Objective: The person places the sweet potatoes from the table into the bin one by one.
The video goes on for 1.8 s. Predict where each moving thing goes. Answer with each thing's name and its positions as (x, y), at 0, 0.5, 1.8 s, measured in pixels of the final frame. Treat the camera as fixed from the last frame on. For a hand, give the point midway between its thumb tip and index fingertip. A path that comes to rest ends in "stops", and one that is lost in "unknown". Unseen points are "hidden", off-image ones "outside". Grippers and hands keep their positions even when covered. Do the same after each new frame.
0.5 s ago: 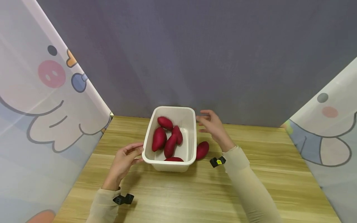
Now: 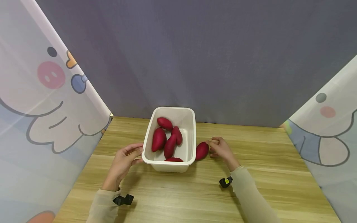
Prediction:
purple-red sweet potato: (202, 151) (202, 151) (211, 131)
right hand: (210, 141) (205, 145) (219, 123)

